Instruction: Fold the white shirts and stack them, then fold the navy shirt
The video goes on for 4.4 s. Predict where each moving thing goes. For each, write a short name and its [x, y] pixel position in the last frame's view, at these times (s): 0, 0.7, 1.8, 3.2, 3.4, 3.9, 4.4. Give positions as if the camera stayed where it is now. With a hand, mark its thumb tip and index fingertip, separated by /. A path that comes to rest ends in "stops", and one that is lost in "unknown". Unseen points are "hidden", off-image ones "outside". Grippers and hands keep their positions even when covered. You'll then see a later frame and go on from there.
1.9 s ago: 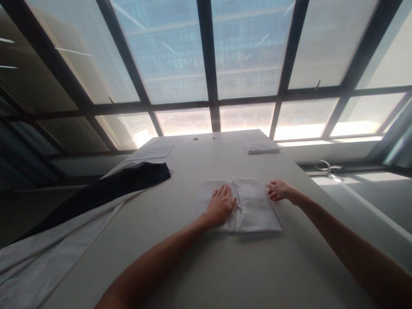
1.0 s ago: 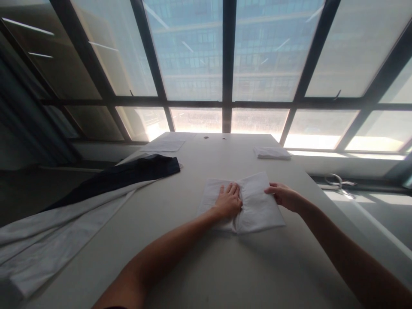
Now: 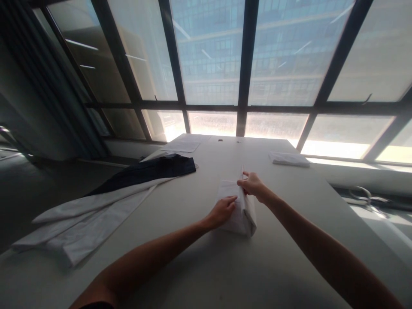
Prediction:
white shirt: [237, 210] [230, 212] [230, 206] [244, 195] [245, 193] [248, 196] [243, 193]
right hand: [235, 184]/[238, 174] [234, 190]/[238, 182] [238, 181]/[238, 177] [274, 185]/[267, 180] [255, 184]/[253, 177] [255, 190]/[260, 183] [271, 190]/[271, 185]

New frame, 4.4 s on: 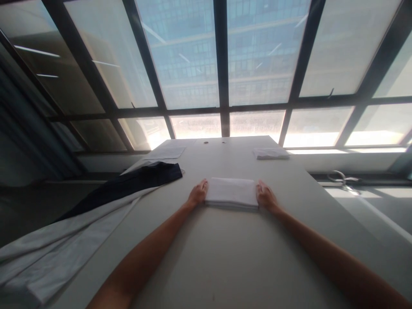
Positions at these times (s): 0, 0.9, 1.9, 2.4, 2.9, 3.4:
white shirt: [232, 192] [233, 192] [238, 185] [264, 174] [275, 144] [274, 149]
left hand: [207, 184]/[208, 179] [216, 190]/[214, 193] [224, 189]/[219, 178] [249, 179]/[242, 170] [262, 151]/[255, 145] [258, 169]/[261, 164]
right hand: [257, 185]/[257, 180] [252, 191]/[255, 190] [255, 189]/[253, 180] [283, 177]/[281, 171] unknown

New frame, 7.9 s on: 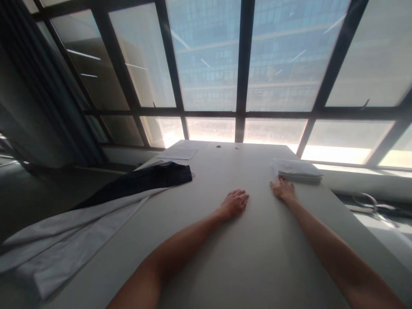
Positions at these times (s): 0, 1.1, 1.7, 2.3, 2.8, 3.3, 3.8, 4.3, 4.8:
navy button-up shirt: [142, 180] [142, 180] [142, 180] [147, 182] [144, 180] [154, 183] [184, 191] stops
left hand: [246, 203]/[250, 197] [235, 198]/[239, 195] [231, 196]/[236, 192] [184, 183]/[182, 178] [170, 170]/[173, 172] [196, 168]/[197, 171] [231, 191]/[232, 195] [181, 181]/[185, 176] [194, 191]/[196, 187]
right hand: [272, 182]/[278, 178] [242, 199]/[240, 192] [242, 199]/[240, 192] [242, 199]/[240, 192] [242, 199]/[240, 192] [241, 199]/[239, 192] [239, 199]/[234, 186] [215, 219]/[212, 207] [232, 203]/[229, 207]

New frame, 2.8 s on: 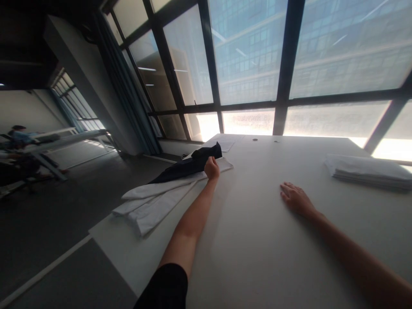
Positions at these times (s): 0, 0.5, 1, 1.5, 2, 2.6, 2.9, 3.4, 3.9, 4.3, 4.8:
navy button-up shirt: [190, 166] [198, 169] [223, 178] [222, 179] [225, 179] [250, 179] [250, 180] [247, 190] [275, 215] [271, 214] [272, 212]
left hand: [213, 158]/[214, 160] [236, 157]/[237, 160] [272, 183]/[272, 186] [221, 168]/[224, 165] [233, 178]/[234, 176] [234, 180]/[240, 176] [232, 182]/[237, 176] [248, 203]/[244, 189] [263, 184]/[263, 186] [261, 160]/[263, 153] [271, 165]/[270, 162]
right hand: [283, 193]/[281, 186] [282, 192]/[280, 186] [281, 192]/[275, 178] [254, 207]/[251, 195] [273, 195]/[269, 199] [295, 187]/[296, 180] [257, 199]/[259, 188] [275, 194]/[272, 184] [295, 189]/[290, 187] [297, 192]/[290, 189] [289, 192]/[284, 188]

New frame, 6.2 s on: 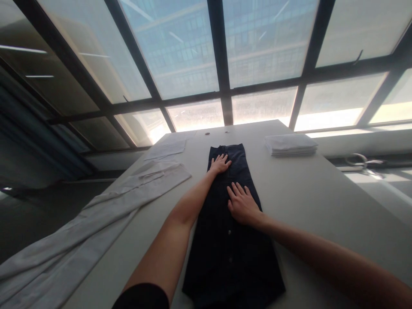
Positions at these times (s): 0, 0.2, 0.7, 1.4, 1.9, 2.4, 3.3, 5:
navy button-up shirt: [230, 213] [229, 211] [229, 200] [229, 200] [230, 201] [230, 199] [226, 198] [233, 199]
left hand: [231, 161]/[228, 156] [227, 161]/[226, 154] [184, 185]/[186, 180] [194, 181]/[196, 175] [226, 199]/[222, 187] [222, 195]/[224, 186] unknown
right hand: [228, 203]/[227, 188] [230, 197]/[227, 184] [229, 184]/[228, 174] [228, 184]/[229, 175] [232, 182]/[231, 179] stops

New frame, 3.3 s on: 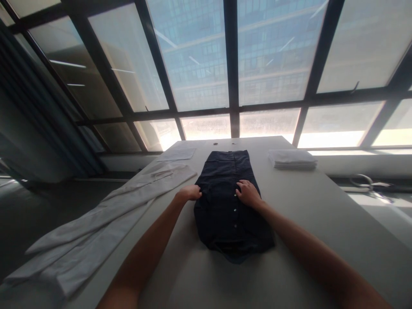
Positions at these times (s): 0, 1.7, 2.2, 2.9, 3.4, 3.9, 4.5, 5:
navy button-up shirt: [232, 201] [238, 202] [239, 202] [240, 222] [237, 221] stops

